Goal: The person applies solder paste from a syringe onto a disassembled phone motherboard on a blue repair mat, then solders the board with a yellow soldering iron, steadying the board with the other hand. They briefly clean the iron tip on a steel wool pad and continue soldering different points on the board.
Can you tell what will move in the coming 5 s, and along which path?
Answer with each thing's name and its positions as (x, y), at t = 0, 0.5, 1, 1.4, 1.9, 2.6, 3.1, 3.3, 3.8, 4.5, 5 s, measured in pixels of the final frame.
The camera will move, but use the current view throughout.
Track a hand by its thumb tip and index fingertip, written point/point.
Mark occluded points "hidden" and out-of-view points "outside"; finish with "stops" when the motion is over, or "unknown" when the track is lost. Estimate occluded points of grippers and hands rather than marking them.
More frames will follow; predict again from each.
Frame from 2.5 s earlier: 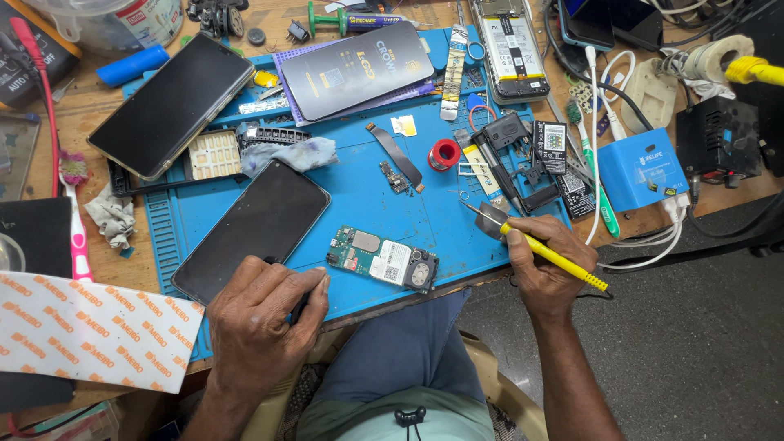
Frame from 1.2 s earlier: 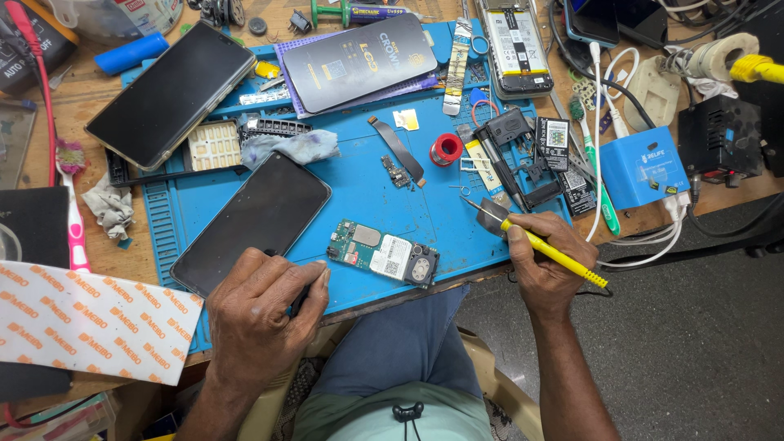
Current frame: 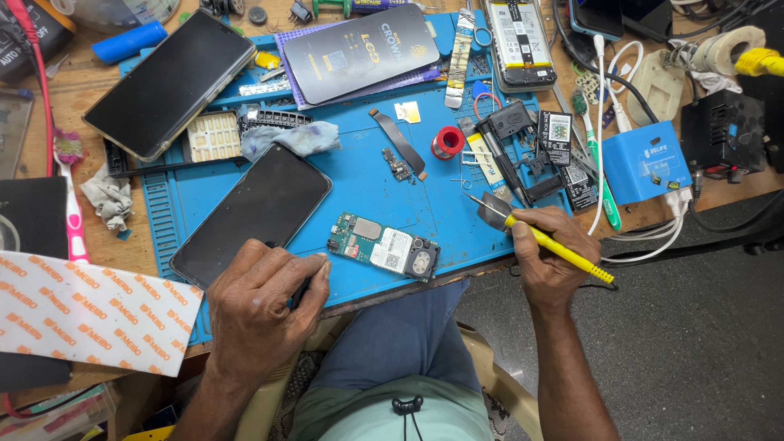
yellow soldering iron: (549, 244) (537, 252) (528, 263) (556, 247) (566, 244) (559, 243) (547, 245) (544, 247) (540, 248) (540, 246) (544, 240)
right hand: (519, 221)/(518, 211) (508, 234)/(506, 224) (503, 249)/(495, 239) (530, 234)/(534, 222) (548, 233)/(544, 220) (534, 235)/(542, 221) (516, 237)/(520, 231) (514, 243)/(514, 234) (514, 246)/(508, 237) (510, 236)/(509, 227) (516, 221)/(515, 214)

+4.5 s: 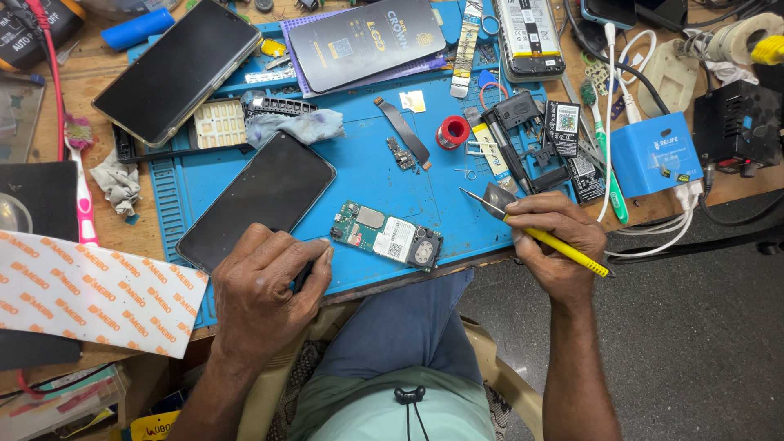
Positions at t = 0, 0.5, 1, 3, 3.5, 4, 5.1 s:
yellow soldering iron: (544, 238) (548, 232) (554, 226) hidden (565, 235) (564, 236) (403, 368)
steel wool pad: hidden hidden hidden outside hidden hidden (300, 319)
small black solder wire spool: (300, 277) (300, 276) (301, 276) (288, 258) stops
right hand: (514, 227)/(513, 218) (520, 212)/(519, 206) (531, 201)/(531, 212) unknown

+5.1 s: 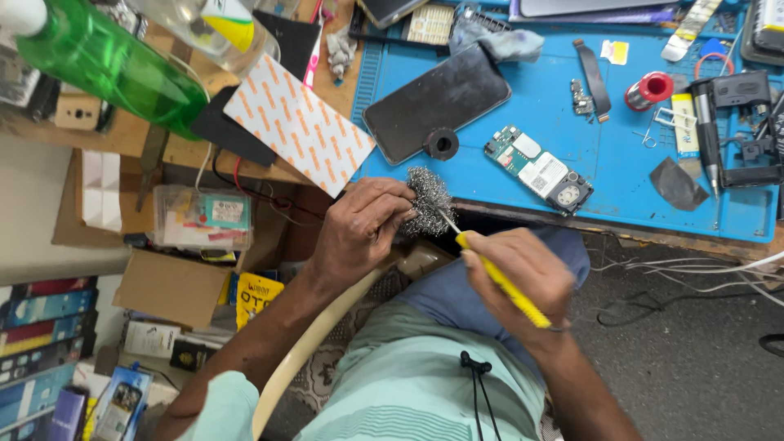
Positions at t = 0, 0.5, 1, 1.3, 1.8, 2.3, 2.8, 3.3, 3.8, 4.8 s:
yellow soldering iron: (500, 278) (540, 303) (501, 282) (519, 274) (554, 285) (507, 279) (525, 311) (498, 291) (628, 274) (755, 252)
steel wool pad: (425, 203) (431, 198) (431, 200) (432, 200) (432, 199) (432, 201) (433, 196) (432, 195) (328, 61) (321, 60)
left hand: (409, 215)/(404, 209) (412, 204)/(408, 190) (416, 203)/(425, 182) (414, 202)/(423, 185) (414, 201)/(421, 186) (415, 198)/(424, 185) (415, 196)/(423, 187) (420, 195)/(425, 186) (324, 61)/(319, 30) (454, 163)/(458, 130)
right hand: (484, 262)/(489, 247) (503, 261)/(505, 242) (483, 269)/(480, 249) (490, 254)/(495, 238) (511, 240)/(508, 235) (489, 261)/(490, 241) (484, 283)/(471, 262) (490, 279)/(481, 262) (622, 271)/(608, 254) (717, 218)/(741, 209)

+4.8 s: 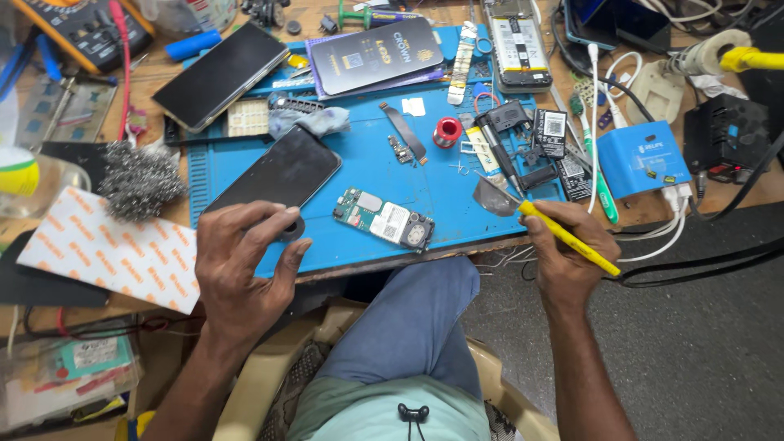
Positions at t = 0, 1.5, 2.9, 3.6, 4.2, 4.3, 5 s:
yellow soldering iron: (561, 234) (540, 229) (544, 229) (533, 236) stops
left hand: (306, 240)/(293, 213) (298, 245)/(276, 225) (294, 242)/(274, 224) (297, 245)/(276, 227) (346, 269)/(328, 243) (378, 271)/(367, 240) (397, 254)/(391, 228)
right hand: (530, 216)/(541, 205) (509, 213)/(517, 200) (513, 209)/(525, 198) (498, 215)/(508, 204) stops

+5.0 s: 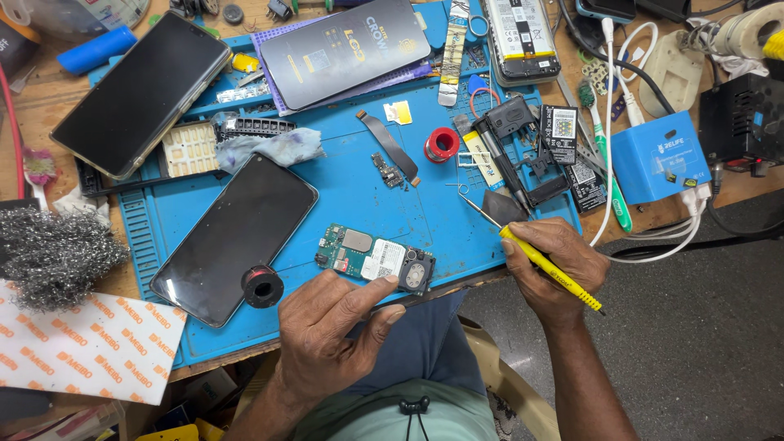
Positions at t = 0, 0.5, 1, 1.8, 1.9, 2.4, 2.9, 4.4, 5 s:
yellow soldering iron: (544, 262) (545, 262) (544, 262) (544, 262) (544, 262) (556, 260) (558, 276) (517, 308) (525, 297)
left hand: (401, 310)/(392, 281) (402, 311)/(391, 284) (402, 311)/(392, 282) (402, 310)/(392, 280) (402, 310)/(390, 283) (374, 308)/(359, 287) (299, 294)/(269, 252) (303, 315)/(287, 279) (311, 294)/(303, 291)
right hand: (502, 237)/(515, 225) (504, 237)/(517, 226) (502, 237)/(515, 225) (503, 235)/(515, 224) (502, 236)/(515, 224) (517, 237)/(528, 224) (515, 254)/(520, 246) (474, 283)/(482, 270) (487, 283)/(494, 255)

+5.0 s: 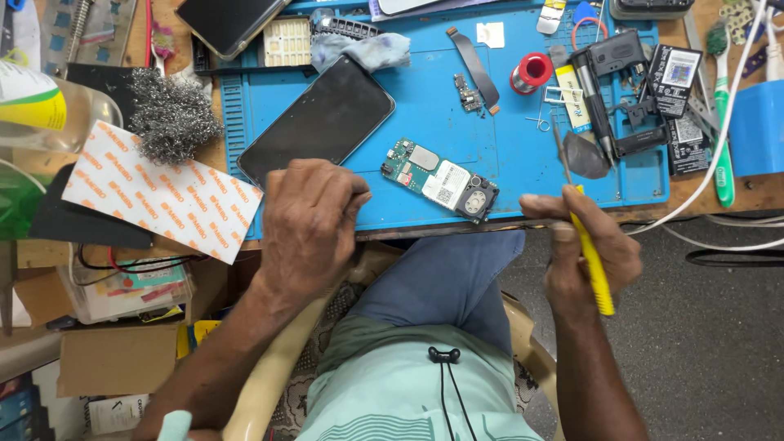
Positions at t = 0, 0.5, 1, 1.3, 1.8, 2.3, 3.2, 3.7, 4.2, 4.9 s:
yellow soldering iron: (586, 239) (515, 213) (573, 214) (639, 211) (620, 219) (619, 218) (619, 218) (618, 217) (630, 218) (549, 190)
left hand: (370, 198)/(363, 192) (388, 180)/(379, 179) (384, 173)/(375, 173) (384, 179)/(374, 175) (386, 185)/(375, 185) (387, 185)/(374, 187) (387, 190)/(376, 188) (388, 190)/(377, 188) (389, 187)/(379, 183) (389, 176)/(379, 173)
right hand: (547, 220)/(561, 192) (460, 219)/(491, 162) (549, 209)/(567, 161) (612, 186)/(624, 173) (583, 185)/(598, 173) (578, 187)/(596, 173) (579, 187)/(596, 173) (578, 186)/(594, 173) (592, 188)/(606, 174) (514, 172)/(512, 168)

